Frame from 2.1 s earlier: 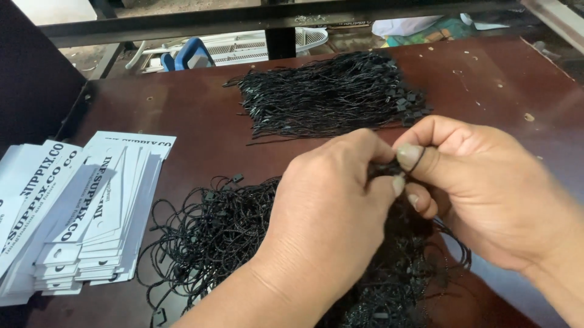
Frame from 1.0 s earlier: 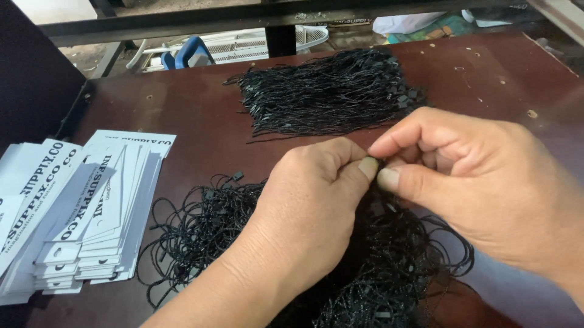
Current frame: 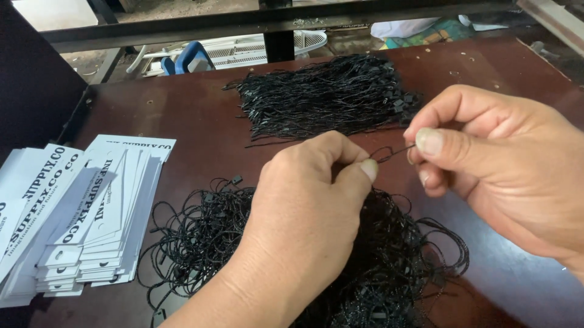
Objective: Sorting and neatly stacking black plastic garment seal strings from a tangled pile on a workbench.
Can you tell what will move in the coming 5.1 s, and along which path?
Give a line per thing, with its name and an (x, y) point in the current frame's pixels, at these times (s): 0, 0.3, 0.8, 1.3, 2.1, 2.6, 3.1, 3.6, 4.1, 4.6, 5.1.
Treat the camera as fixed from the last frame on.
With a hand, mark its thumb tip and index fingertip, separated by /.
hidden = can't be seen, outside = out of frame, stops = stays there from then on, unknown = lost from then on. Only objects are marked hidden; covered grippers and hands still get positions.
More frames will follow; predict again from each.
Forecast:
black garment seal string: (393, 154) (401, 159) (412, 130) (381, 135) (347, 148) (341, 147) (334, 72) (331, 82) (320, 76) hidden hidden
left hand: (367, 166)/(368, 189) (336, 196)/(332, 212) (410, 140)/(411, 158) (321, 135)/(320, 159) (246, 160)/(251, 177) (237, 154)/(237, 182) (244, 84)/(246, 104) (247, 98)/(253, 108) (222, 94)/(233, 103) (249, 111)/(246, 85) (270, 119)/(272, 94)
right hand: (418, 140)/(415, 139) (435, 121)/(435, 130) (420, 112)/(422, 98) (447, 136)/(445, 134) (449, 136)/(442, 135) (446, 134)/(436, 143) (423, 63)/(420, 65) (418, 71)/(411, 68) (406, 59)/(399, 47) (354, 80)/(353, 82) (340, 90)/(356, 93)

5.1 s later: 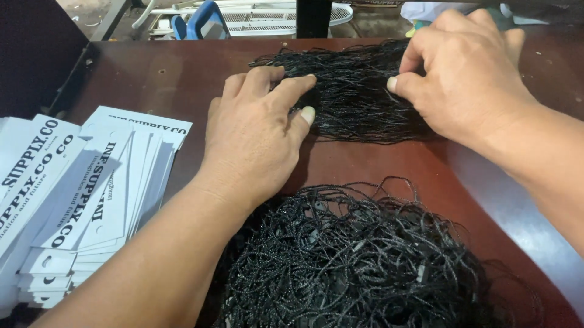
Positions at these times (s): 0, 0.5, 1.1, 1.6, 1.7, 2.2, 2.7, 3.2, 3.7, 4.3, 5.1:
left hand: (307, 110)/(311, 79) (307, 110)/(302, 74) (359, 108)/(364, 71) (355, 128)/(353, 97) (355, 128)/(353, 97) (355, 129)/(353, 98) (356, 129)/(353, 98) (342, 106)/(347, 82) (351, 129)/(357, 105) (367, 25)/(373, 80) (539, 263)/(507, 226)
right hand: (390, 81)/(408, 86) (432, 52)/(425, 42) (409, 92)/(412, 93) (418, 83)/(422, 86) (425, 79)/(428, 78) (425, 78)/(406, 74) (448, 60)/(454, 62) (494, 60)/(488, 57) (473, 251)/(456, 239) (466, 271)/(450, 234) (506, 236)/(493, 232)

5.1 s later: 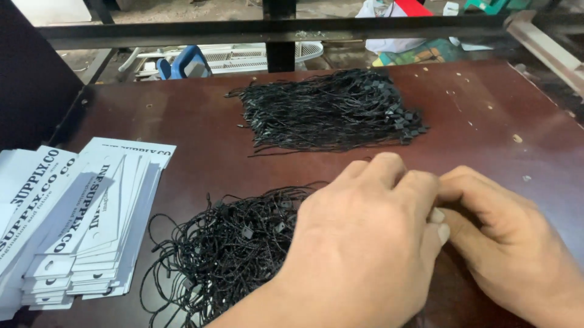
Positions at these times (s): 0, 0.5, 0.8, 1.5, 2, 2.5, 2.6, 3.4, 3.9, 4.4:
black garment seal string: hidden (415, 208) (410, 210) (409, 200) (415, 203) (411, 213) (409, 206) (420, 132) (365, 59) (339, 79)
left hand: (438, 224)/(418, 201) (421, 221)/(395, 221) (419, 220)/(394, 216) (386, 197)/(397, 191) (400, 204)/(399, 220) (408, 199)/(386, 238) (400, 197)/(387, 228) (329, 147)/(340, 171) (320, 61)/(305, 49) (260, 87)/(273, 98)
right hand: (431, 215)/(423, 214) (423, 201)/(426, 189) (420, 201)/(425, 195) (425, 201)/(414, 195) (431, 199)/(425, 183) (403, 224)/(412, 213) (420, 212)/(424, 204) (516, 106)/(513, 102) (403, 47)/(407, 41) (409, 60)/(417, 62)

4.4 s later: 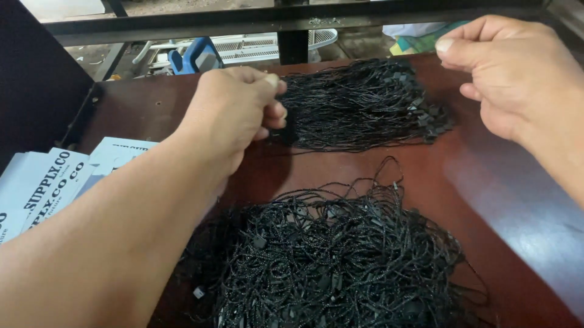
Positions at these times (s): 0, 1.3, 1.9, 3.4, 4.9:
left hand: (272, 81)/(287, 92) (370, 222)/(356, 224) (366, 224)/(357, 218) (366, 224)/(358, 218) (423, 229)/(413, 219)
right hand: (438, 45)/(448, 46) (434, 253)/(421, 238) (445, 287)/(437, 262) (461, 271)/(460, 270) (472, 263)/(470, 252)

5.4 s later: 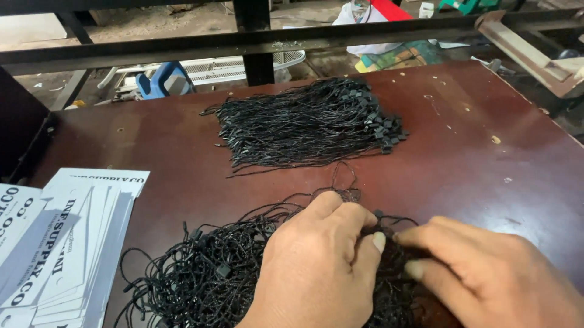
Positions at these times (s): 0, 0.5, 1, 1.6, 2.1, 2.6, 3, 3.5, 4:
black garment seal string: hidden hidden (431, 252) (429, 253) (439, 254) (474, 264) (506, 234) (505, 235) (444, 206)
left hand: (378, 235)/(371, 228) (377, 235)/(372, 228) (378, 235)/(373, 226) (424, 263)/(397, 233) (446, 277)/(452, 242) (433, 281)/(415, 282) (444, 290)/(415, 282) (521, 271)/(509, 269) (444, 176)/(425, 211)
right hand: (416, 263)/(401, 246) (437, 244)/(437, 248) (445, 245)/(439, 241) (445, 258)/(434, 262) (450, 260)/(439, 251) (518, 227)/(503, 223) unknown

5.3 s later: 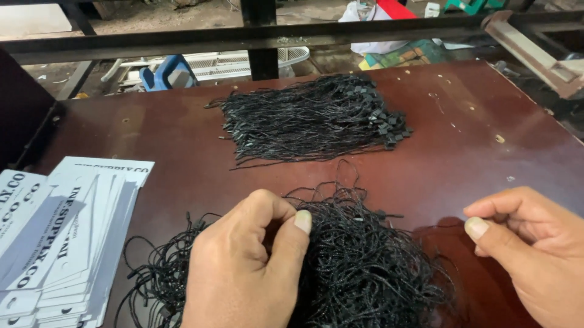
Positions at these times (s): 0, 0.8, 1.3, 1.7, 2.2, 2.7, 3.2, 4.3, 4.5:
black garment seal string: (391, 230) (383, 232) (399, 229) (388, 231) (397, 240) (401, 232) (394, 235) (365, 202) (363, 211)
left hand: (300, 217)/(286, 244) (296, 221)/(279, 243) (312, 226)/(299, 238) (298, 226)/(293, 236) (307, 231)/(298, 247) (311, 235)/(302, 250) (301, 229)/(298, 246) (249, 194)/(241, 229) (245, 209)/(239, 238)
right hand: (472, 221)/(469, 214) (474, 223)/(464, 214) (484, 225)/(468, 211) (481, 225)/(469, 220) (503, 223)/(491, 218) (508, 224)/(498, 215) (488, 223)/(474, 213) (474, 188)/(472, 186) (471, 202)/(469, 195)

